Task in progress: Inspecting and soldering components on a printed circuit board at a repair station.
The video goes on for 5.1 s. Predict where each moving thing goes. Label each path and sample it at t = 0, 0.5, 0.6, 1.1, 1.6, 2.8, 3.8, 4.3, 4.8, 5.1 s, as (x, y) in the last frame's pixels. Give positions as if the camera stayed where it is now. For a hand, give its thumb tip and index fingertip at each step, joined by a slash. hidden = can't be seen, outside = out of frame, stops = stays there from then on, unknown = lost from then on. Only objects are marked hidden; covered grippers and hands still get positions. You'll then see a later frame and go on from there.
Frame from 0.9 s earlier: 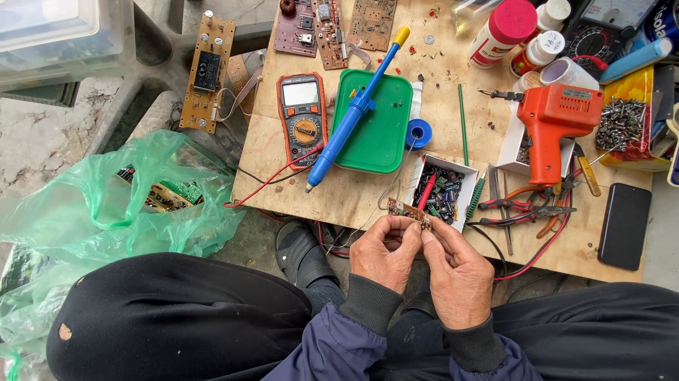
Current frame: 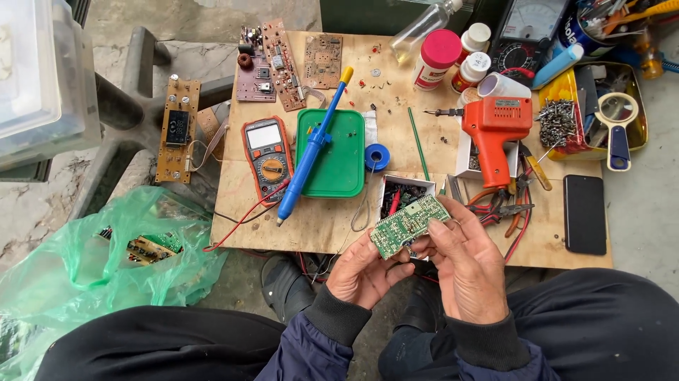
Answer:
small green circuit board: (410, 225) (409, 226) (410, 226) (410, 226) (415, 207) (409, 187) stops
blue desoldering pump with yellow knob: (315, 145) (315, 145) (315, 145) (315, 145) (315, 145) (315, 145) (315, 145) (320, 140) (382, 191) (369, 266)
left hand: (374, 245)/(396, 229) (372, 246)/(394, 228) (372, 246)/(394, 227) (372, 247)/(394, 230) (383, 228)/(380, 222) (384, 197)/(376, 197) (382, 197)/(376, 195) (322, 166)/(299, 146) (363, 207)/(355, 183) (351, 273)/(329, 260)
right hand: (433, 225)/(437, 198) (430, 229)/(443, 201) (431, 229)/(443, 202) (431, 230)/(443, 204) (430, 210)/(446, 193) (427, 184)/(436, 178) (497, 169)/(518, 162) (503, 161)/(530, 151) (580, 134)/(556, 131) (467, 244)/(421, 246)

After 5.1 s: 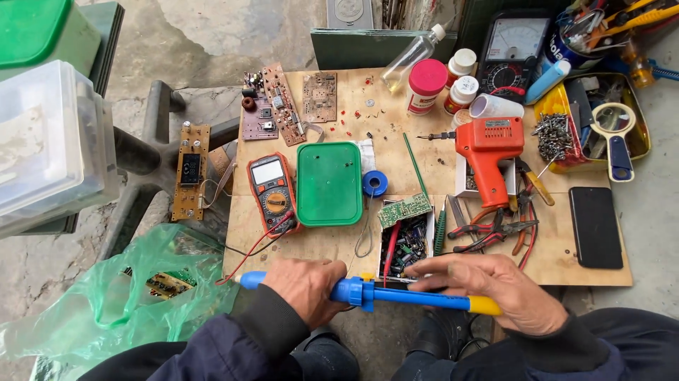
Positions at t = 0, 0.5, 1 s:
blue desoldering pump with yellow knob: (363, 293) (372, 305) (402, 301)
left hand: (351, 299)/(328, 288) (371, 308)/(358, 300) (392, 299)/(384, 298)
right hand: (452, 268)/(412, 271) (423, 297)/(384, 289) (433, 273)/(411, 290)

